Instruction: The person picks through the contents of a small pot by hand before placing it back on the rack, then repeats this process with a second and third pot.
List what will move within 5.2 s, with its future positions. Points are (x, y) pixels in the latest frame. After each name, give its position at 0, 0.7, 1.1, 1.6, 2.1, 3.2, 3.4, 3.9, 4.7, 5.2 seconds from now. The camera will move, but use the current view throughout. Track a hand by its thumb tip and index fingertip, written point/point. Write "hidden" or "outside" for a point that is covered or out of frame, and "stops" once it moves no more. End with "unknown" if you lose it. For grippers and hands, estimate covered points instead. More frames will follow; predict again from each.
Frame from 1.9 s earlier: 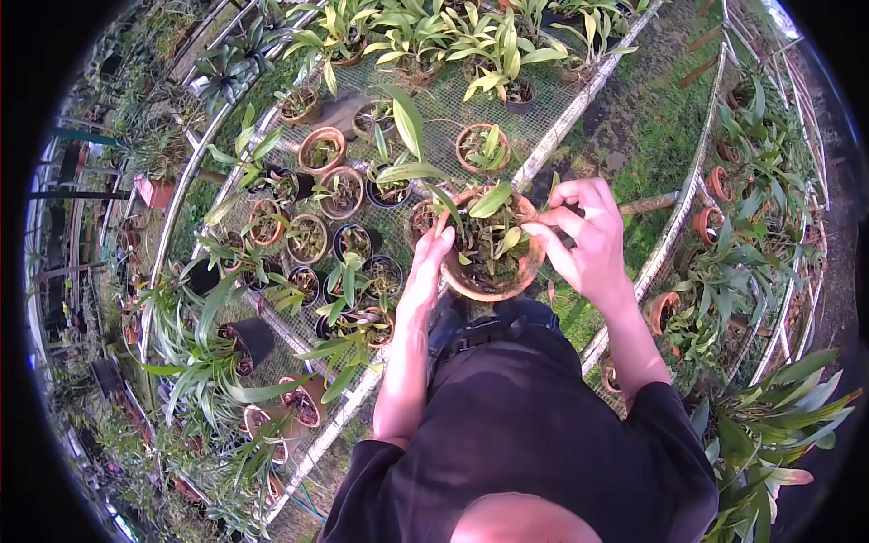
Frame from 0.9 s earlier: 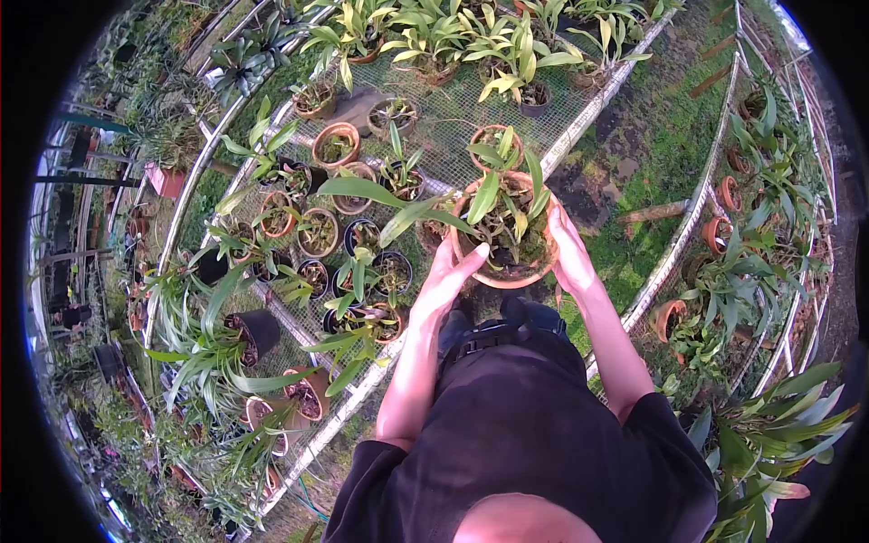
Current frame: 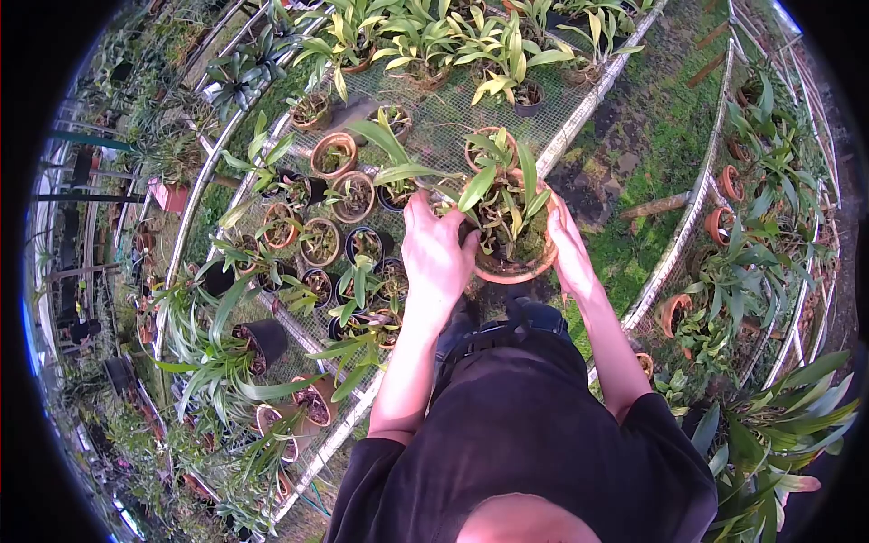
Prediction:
terracotta pot with leafy orchid: (509, 227) (518, 222) (545, 198) (518, 197) (514, 221) (498, 231) (489, 228) (462, 223) (436, 213) (443, 145)
left hand: (473, 237)/(460, 216) (482, 249)/(474, 236) (536, 216)/(500, 169) (494, 217)/(488, 191) (486, 245)/(477, 208) (480, 257)/(464, 221) (465, 256)/(454, 220) (436, 243)/(429, 214) (412, 228)/(401, 199) (424, 157)/(405, 141)
right hand: (553, 206)/(537, 185) (566, 202)/(551, 184) (592, 190)/(581, 169) (624, 198)/(629, 171) (582, 218)/(577, 200) (576, 211)/(568, 195) (558, 214)/(554, 201) (526, 205)/(525, 198) (604, 190)/(614, 176) (468, 117)/(462, 120)

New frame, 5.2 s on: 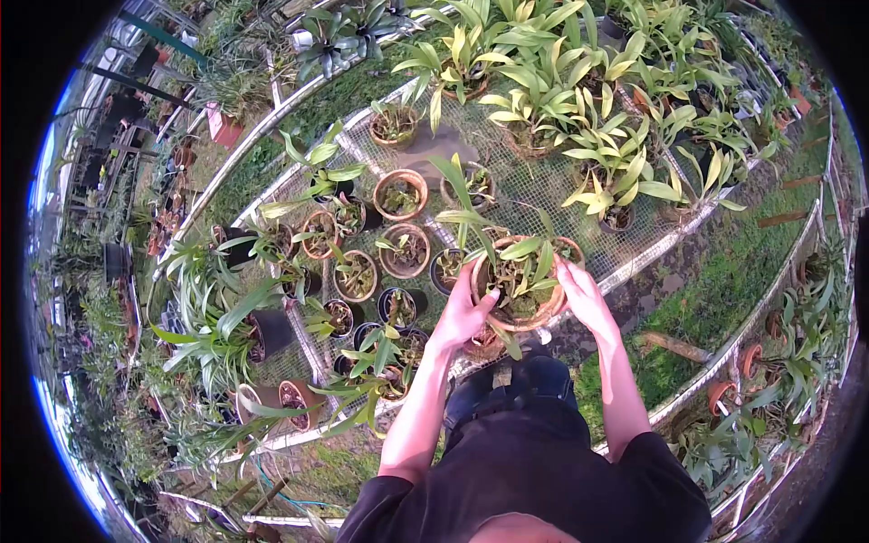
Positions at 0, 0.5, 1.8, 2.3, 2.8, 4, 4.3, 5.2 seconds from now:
terracotta pot with leafy orchid: (520, 282) (537, 163) (531, 181) (525, 191) (524, 203) stops
terracotta pot with sparse orchid and weeds: (566, 254) (566, 254) (566, 254) (566, 254) (566, 254) (566, 254) (566, 254) (566, 276)
left hand: (497, 292)/(484, 259) (511, 166)/(503, 152) (529, 193)/(502, 181) (519, 206)/(493, 191) (518, 215)/(500, 198) (517, 226)/(500, 215) (516, 237)/(500, 227) (542, 263)/(538, 270)
right hand: (558, 265)/(550, 253) (567, 164)/(559, 159) (554, 190)/(543, 196) (548, 200)/(538, 207) (546, 212)/(540, 215) (546, 213)/(542, 217) (544, 215)/(541, 217) (590, 267)/(587, 258)

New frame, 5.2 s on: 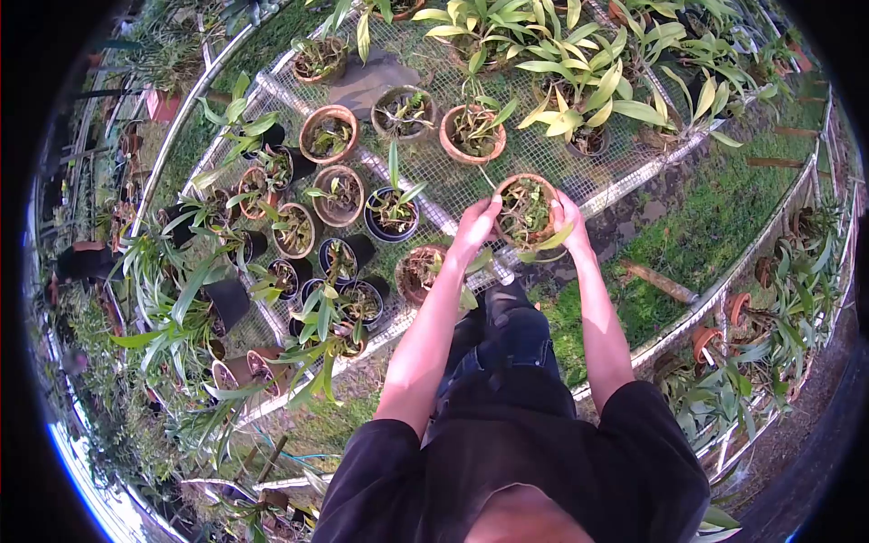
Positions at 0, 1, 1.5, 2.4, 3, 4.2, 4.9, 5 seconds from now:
terracotta pot with sparse orchid and weeds: (525, 210) (540, 334) (540, 339) (534, 223) (512, 208) (515, 207) (501, 253) (498, 270)
left hand: (494, 197)/(493, 203) (506, 333)/(503, 295) (510, 345)/(502, 293) (436, 237)/(433, 237) (403, 231)/(393, 233) (498, 267)/(487, 266) (460, 238)/(468, 217) (446, 252)/(464, 228)
right hand: (554, 199)/(551, 187) (566, 347)/(576, 318) (565, 347)/(573, 323) (568, 222)/(558, 217) (541, 201)/(534, 203) (537, 211)/(533, 209) (541, 256)/(550, 227) (529, 286)/(553, 245)

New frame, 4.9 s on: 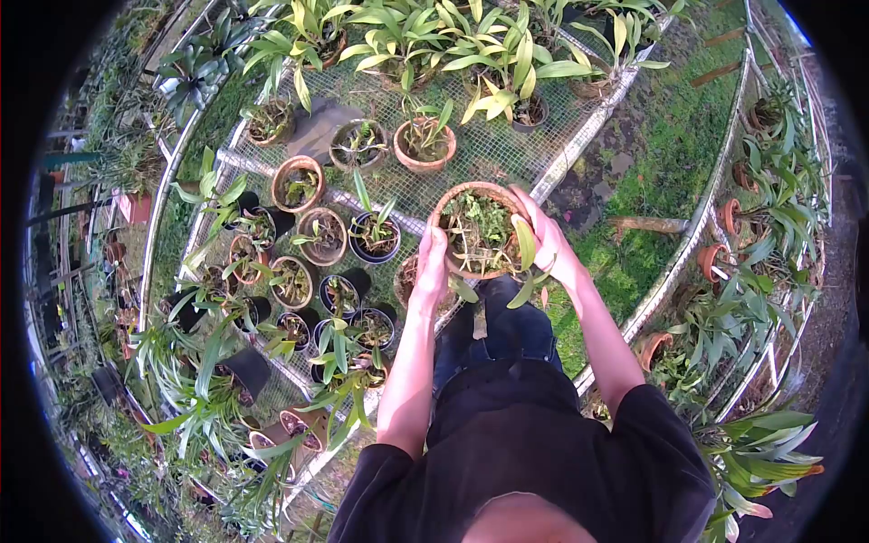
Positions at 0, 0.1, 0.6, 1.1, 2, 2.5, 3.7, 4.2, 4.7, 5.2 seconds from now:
terracotta pot with sparse orchid and weeds: (479, 231) (479, 242) (487, 314) (518, 315) (593, 313) (592, 308) (586, 317) (583, 313) (587, 315) (601, 332)
left hand: (437, 229)/(441, 212) (428, 243)/(439, 220) (438, 330)/(441, 275) (455, 327)/(470, 286) (561, 332)/(542, 284) (558, 323)/(541, 281) (553, 321)/(543, 289) (536, 321)/(532, 287) (546, 322)/(536, 288) (574, 336)/(559, 297)
right hand: (513, 218)/(514, 191) (509, 241)/(517, 199) (512, 313)/(516, 299) (607, 303)/(606, 298) (632, 318)/(641, 310) (652, 303)/(652, 300) (634, 334)/(633, 328) (652, 333)/(659, 307) (671, 293)/(680, 282) (625, 339)/(629, 329)

